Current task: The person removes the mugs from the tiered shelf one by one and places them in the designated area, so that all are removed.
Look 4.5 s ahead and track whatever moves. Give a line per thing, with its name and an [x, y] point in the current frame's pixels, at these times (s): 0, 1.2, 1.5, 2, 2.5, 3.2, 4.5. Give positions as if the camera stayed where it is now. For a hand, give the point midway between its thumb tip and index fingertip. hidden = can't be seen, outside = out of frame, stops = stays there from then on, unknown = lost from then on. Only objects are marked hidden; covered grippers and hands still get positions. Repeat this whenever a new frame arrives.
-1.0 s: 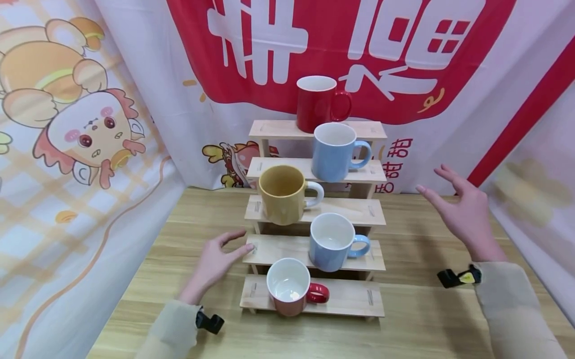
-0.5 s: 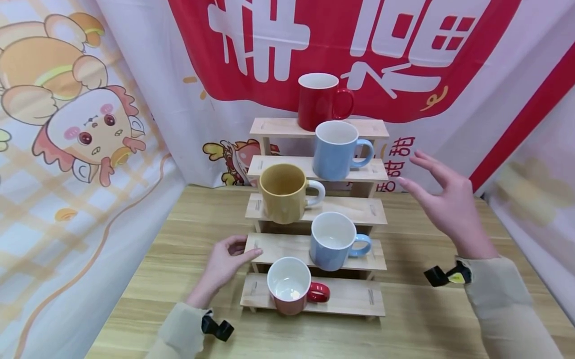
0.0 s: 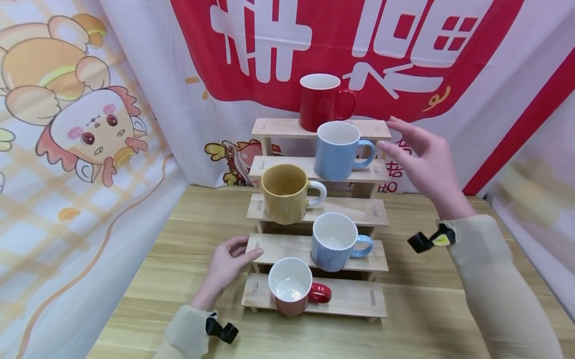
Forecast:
red mug with white interior: [321, 101] [321, 101] [320, 101] [321, 100] [337, 95] [416, 98] [442, 169]
right hand: [380, 132] [341, 87] [337, 92] [338, 92] [356, 89] [442, 92] [462, 174]

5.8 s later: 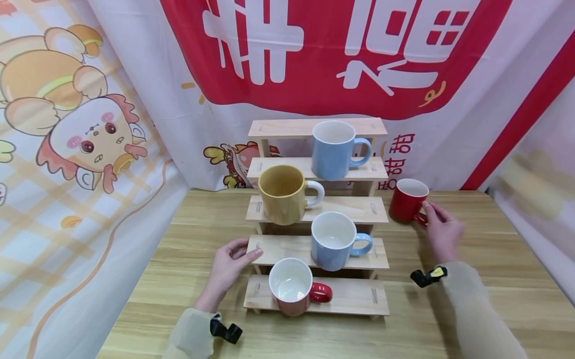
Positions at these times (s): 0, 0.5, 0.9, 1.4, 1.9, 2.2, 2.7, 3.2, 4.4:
light blue mug: [333, 150] [333, 150] [333, 150] [333, 150] [333, 150] [333, 150] [333, 150] [336, 150] [464, 145]
right hand: [419, 202] [410, 203] [405, 209] [418, 167] [367, 145] [357, 139] [350, 139] [353, 141] [493, 147]

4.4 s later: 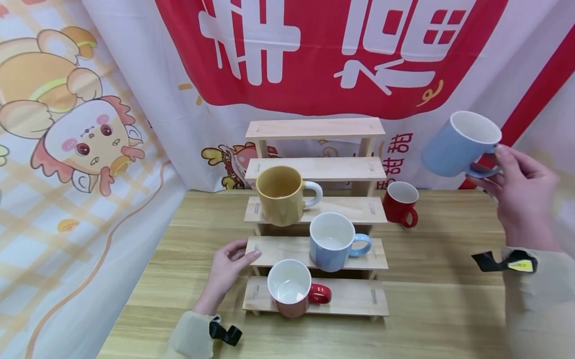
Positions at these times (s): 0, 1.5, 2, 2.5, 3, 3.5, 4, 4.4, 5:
light blue mug: [462, 145] [441, 204] [433, 206] stops
right hand: [491, 147] [457, 205] [445, 206] [442, 209] [442, 208] [441, 208] [444, 182] [416, 159] [362, 167]

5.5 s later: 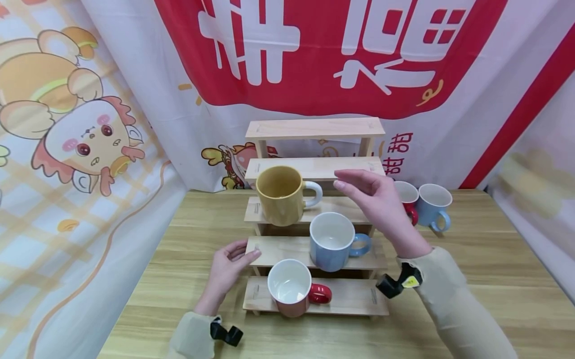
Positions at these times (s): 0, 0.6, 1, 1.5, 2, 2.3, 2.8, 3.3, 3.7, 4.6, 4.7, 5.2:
yellow mug with white handle: [280, 195] [280, 195] [280, 195] [280, 195] [280, 196] [280, 195] [284, 195] [285, 194] [291, 192] [349, 163] [368, 159] [428, 158]
right hand: [333, 177] [314, 181] [308, 182] [300, 183] [300, 183] [301, 183] [304, 183] [306, 185] [312, 184] [376, 161] [396, 160] [458, 164]

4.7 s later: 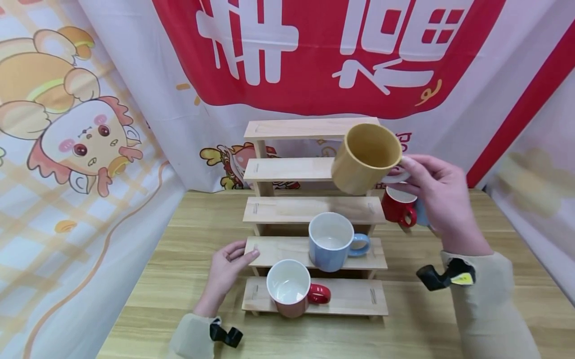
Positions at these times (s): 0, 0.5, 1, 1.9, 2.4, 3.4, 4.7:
yellow mug with white handle: [367, 159] [426, 158] [475, 165] [487, 194] [475, 207] [466, 207] [472, 208]
right hand: [395, 160] [456, 164] [503, 175] [505, 203] [489, 214] [473, 216] [422, 185]

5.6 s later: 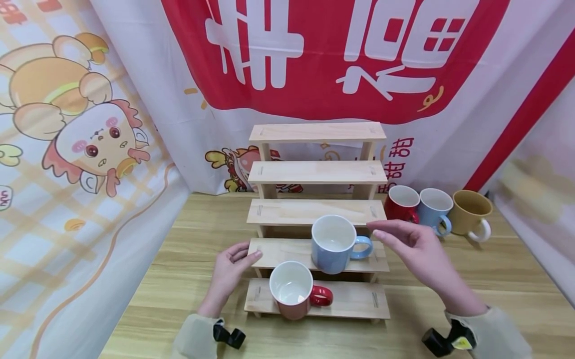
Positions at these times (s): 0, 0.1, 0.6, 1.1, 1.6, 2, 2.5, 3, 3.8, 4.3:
light blue mug: [333, 244] [333, 244] [333, 244] [334, 244] [335, 244] [335, 245] [342, 239] [384, 216] [456, 203] [443, 229]
right hand: [369, 228] [365, 231] [352, 237] [351, 238] [353, 238] [354, 240] [364, 233] [410, 218] [482, 213] [464, 235]

